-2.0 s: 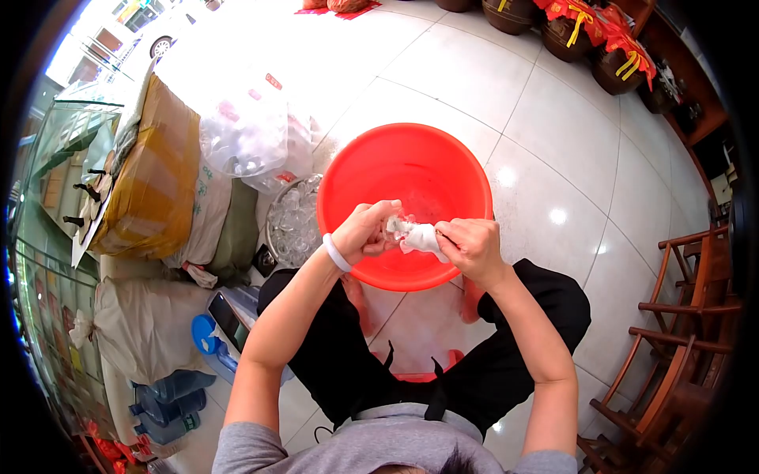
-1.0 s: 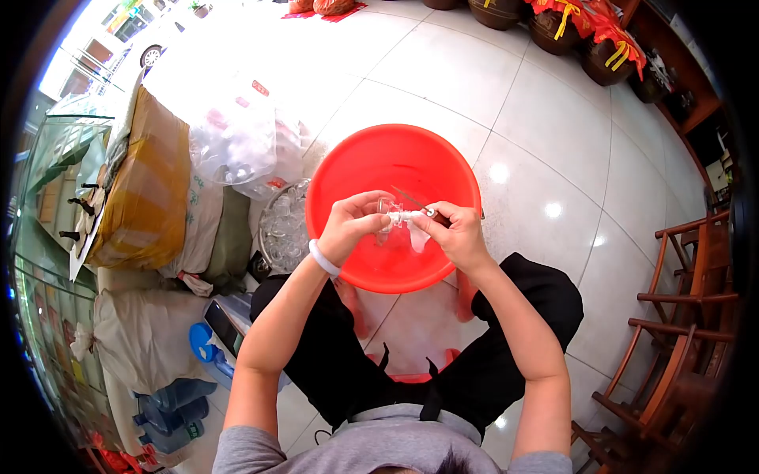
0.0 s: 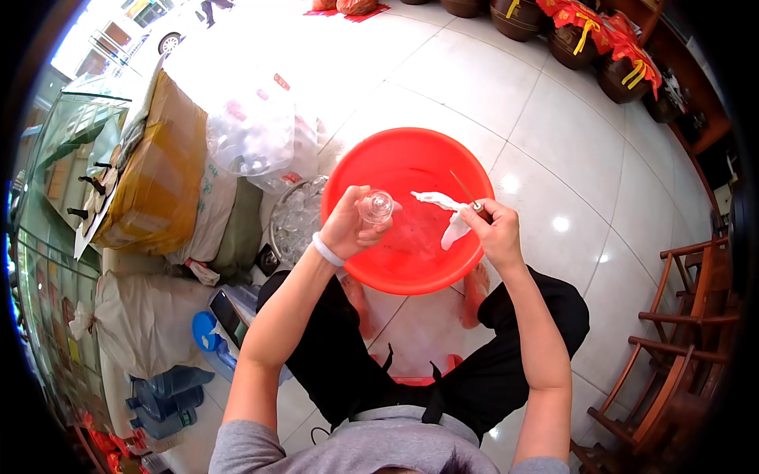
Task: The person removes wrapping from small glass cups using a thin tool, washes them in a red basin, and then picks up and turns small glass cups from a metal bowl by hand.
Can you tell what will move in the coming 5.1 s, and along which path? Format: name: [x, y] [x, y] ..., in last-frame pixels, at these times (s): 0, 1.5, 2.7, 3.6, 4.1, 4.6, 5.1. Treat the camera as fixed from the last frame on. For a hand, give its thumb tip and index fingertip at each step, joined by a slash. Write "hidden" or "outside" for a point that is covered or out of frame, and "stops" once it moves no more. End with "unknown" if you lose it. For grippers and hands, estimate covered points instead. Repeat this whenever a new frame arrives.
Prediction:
small clear glass cup: [376, 207] [407, 234] hidden hidden hidden hidden hidden
white wiping cloth: [451, 213] [445, 199] [447, 196] stops
left hand: [365, 185]/[398, 209] [408, 240]/[405, 230] [412, 246]/[411, 238] [416, 248]/[415, 238] [413, 244]/[411, 233] [407, 246]/[407, 239] [418, 238]/[418, 227]
right hand: [465, 210]/[465, 216] [457, 207]/[464, 207] [460, 206]/[464, 202] stops

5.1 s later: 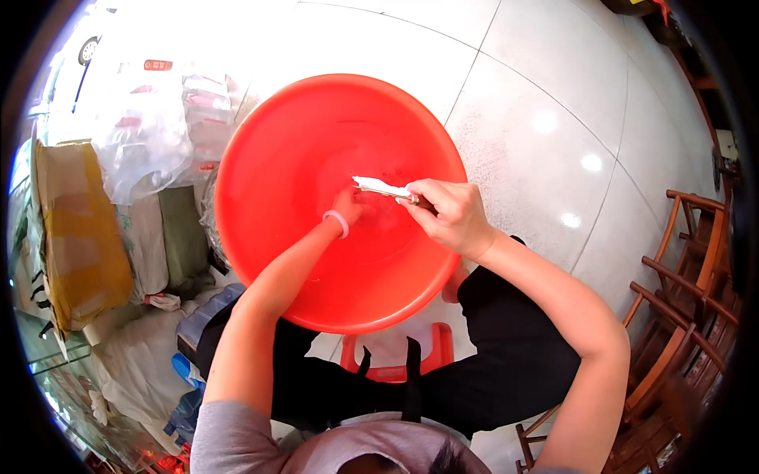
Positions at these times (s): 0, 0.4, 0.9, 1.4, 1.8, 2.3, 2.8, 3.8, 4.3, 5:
small clear glass cup: hidden [356, 203] [330, 223] [333, 217] [336, 212] [339, 208] [321, 229] [251, 245] [252, 249] [255, 230]
white wiping cloth: [382, 186] [384, 185] [385, 186] [384, 163] [388, 163] [388, 164] [385, 162] [377, 164] [375, 163] [389, 166]
thin metal pick with wooden handle: [410, 198] [414, 192] [414, 190] [418, 173] [418, 170] [418, 169] [418, 166] [410, 166] [408, 165] [417, 151]
left hand: [370, 206]/[367, 189] [366, 216]/[354, 197] [338, 229]/[327, 204] [327, 225]/[324, 212] [333, 228]/[325, 213] [338, 221]/[340, 211] [338, 251]/[338, 208] [268, 282]/[257, 200] [256, 285]/[267, 205] [214, 213]/[283, 221]
right hand: [407, 200]/[416, 195] [410, 197]/[418, 193] [409, 199]/[421, 195] [409, 181]/[422, 179] [410, 179]/[422, 174] [412, 175]/[424, 173] [408, 176]/[420, 171] [400, 174]/[411, 174] [401, 174]/[412, 173] [403, 158]/[415, 166]

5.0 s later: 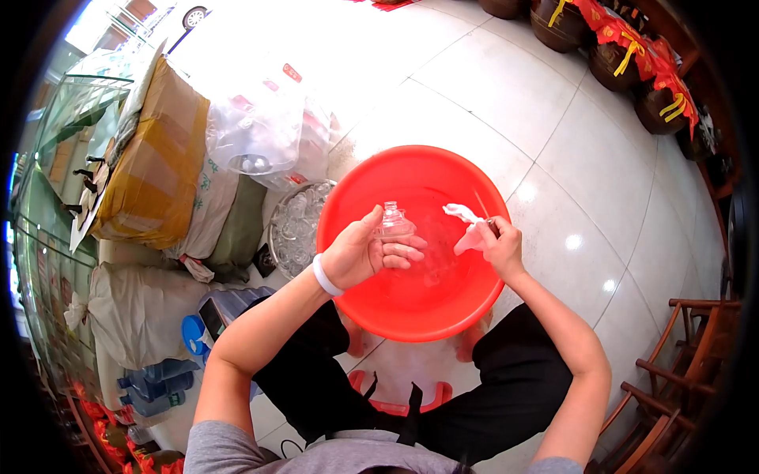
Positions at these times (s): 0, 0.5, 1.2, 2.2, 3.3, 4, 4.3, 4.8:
small clear glass cup: [394, 225] [383, 233] [381, 241] [390, 236] [380, 230] [381, 240] [388, 246] [389, 268]
white wiping cloth: [470, 226] [447, 233] [435, 251] [441, 250] [408, 254] [404, 246] [411, 252] [412, 276]
thin metal pick with wooden handle: [490, 222] [484, 209] [480, 237] [489, 244] [431, 260] [441, 263] [445, 269] [438, 286]
left hand: [371, 203]/[414, 227] [372, 211]/[407, 234] [369, 223]/[398, 235] [382, 214]/[406, 234] [375, 212]/[391, 230] [389, 256]/[396, 228] [396, 264]/[404, 234] [395, 284]/[402, 257]
right hand: [481, 223]/[485, 232] [466, 212]/[474, 228] [466, 232]/[473, 259] [473, 246]/[475, 258] [432, 267]/[431, 260] [445, 271]/[447, 268] [447, 276]/[456, 276] [443, 292]/[451, 293]

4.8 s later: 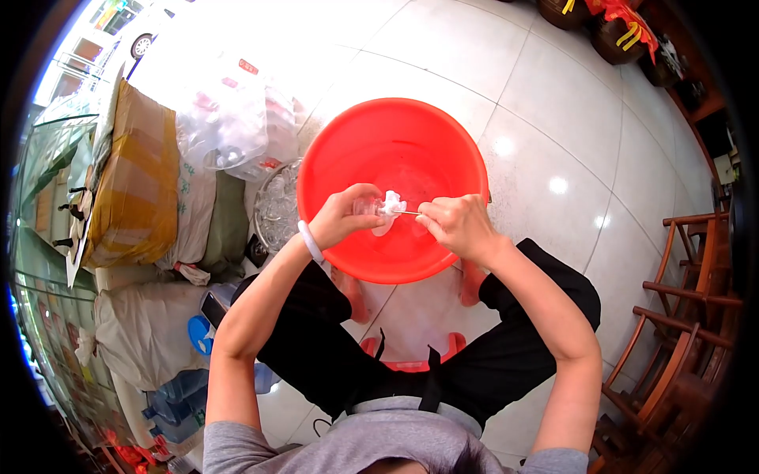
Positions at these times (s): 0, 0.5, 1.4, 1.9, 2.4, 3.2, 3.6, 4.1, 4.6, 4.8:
small clear glass cup: [368, 209] [365, 216] [369, 206] [359, 201] [359, 201] [363, 224] [363, 212] [359, 217] stops
white wiping cloth: [390, 210] [387, 217] [392, 208] [388, 201] [384, 205] [386, 228] [378, 217] [370, 223] [371, 227] [368, 218]
thin metal pick with wooden handle: [417, 213] [412, 222] [404, 211] [420, 204] [420, 210] [412, 230] [407, 216] [396, 223] stops
left hand: [377, 222]/[378, 196] [374, 230]/[375, 205] [376, 223]/[380, 191] [371, 219]/[373, 185] [372, 219]/[372, 185] [375, 239]/[378, 210] [361, 194]/[370, 190] [347, 184]/[363, 198] stops
right hand: [423, 218]/[431, 218] [414, 228]/[425, 231] [407, 220]/[411, 221] [426, 209]/[433, 208] [425, 215]/[435, 217] [417, 234]/[426, 234] [413, 224]/[420, 220] [401, 229]/[412, 235] [395, 230]/[408, 234] [394, 232]/[396, 244]

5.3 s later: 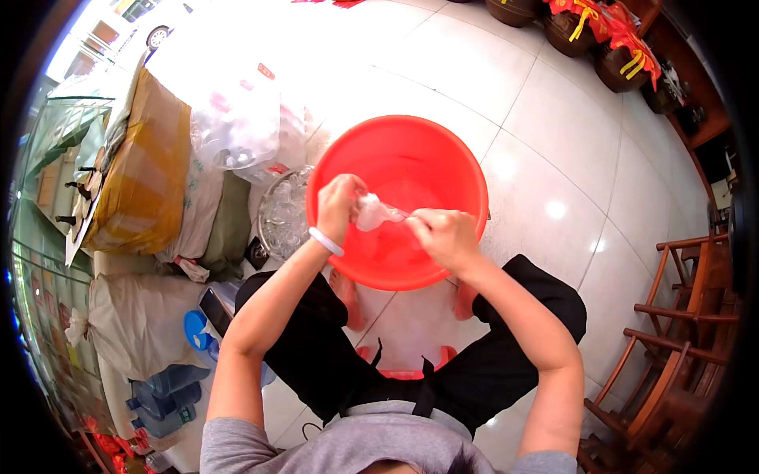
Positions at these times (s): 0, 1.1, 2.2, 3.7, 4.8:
small clear glass cup: [359, 209] [372, 210] [361, 192] [387, 211] [375, 203]
white wiping cloth: [376, 212] [399, 214] [377, 201] [398, 226] [394, 217]
thin metal pick with wooden handle: [408, 214] [417, 199] [408, 209] [414, 216] [427, 201]
left hand: [344, 177]/[357, 188] [373, 190]/[386, 189] [361, 171]/[370, 176] [399, 193]/[395, 198] [382, 185]/[390, 186]
right hand: [410, 220]/[417, 222] [410, 214]/[409, 217] [414, 214]/[417, 214] [415, 219]/[430, 226] [431, 208]/[446, 215]

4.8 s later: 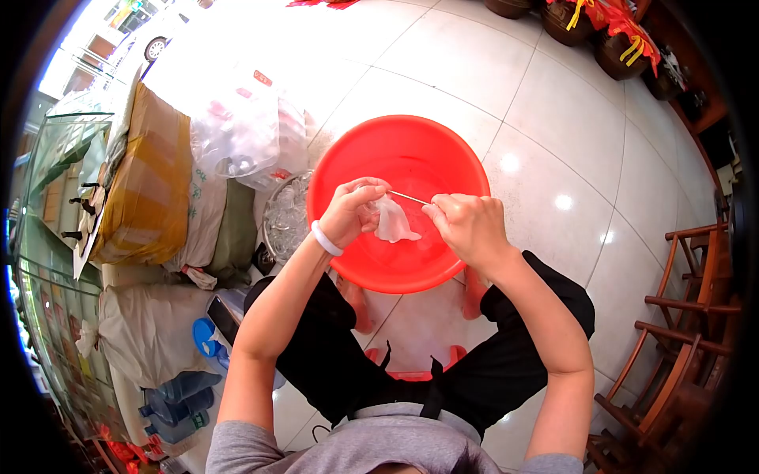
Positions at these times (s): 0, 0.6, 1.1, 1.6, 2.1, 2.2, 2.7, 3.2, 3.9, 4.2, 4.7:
white wiping cloth: [393, 220] [394, 220] [400, 228] [397, 237] [385, 232] [388, 240] [385, 222] [392, 233] [397, 236] [383, 229] [388, 234]
thin metal pick with wooden handle: [425, 203] [420, 214] [412, 214] [408, 222] [405, 222] [408, 224] [420, 217] [407, 222] [412, 225] [411, 235] [409, 226]
left hand: [378, 189]/[387, 188] [379, 182]/[390, 191] [375, 171]/[397, 197] [365, 167]/[393, 200] [354, 164]/[386, 196] [364, 171]/[389, 205] [366, 171]/[379, 201] [373, 176]/[389, 204] [382, 182]/[392, 207] [369, 171]/[382, 193] [370, 182]/[384, 201]
right hand: [429, 210]/[444, 216] [423, 220]/[440, 226] [413, 224]/[415, 230] [410, 221]/[416, 240] [406, 221]/[405, 230] [410, 226]/[414, 225] [427, 223]/[434, 221] [413, 226]/[420, 228] [417, 229]/[424, 235] [407, 218]/[416, 242] [407, 222]/[412, 236]

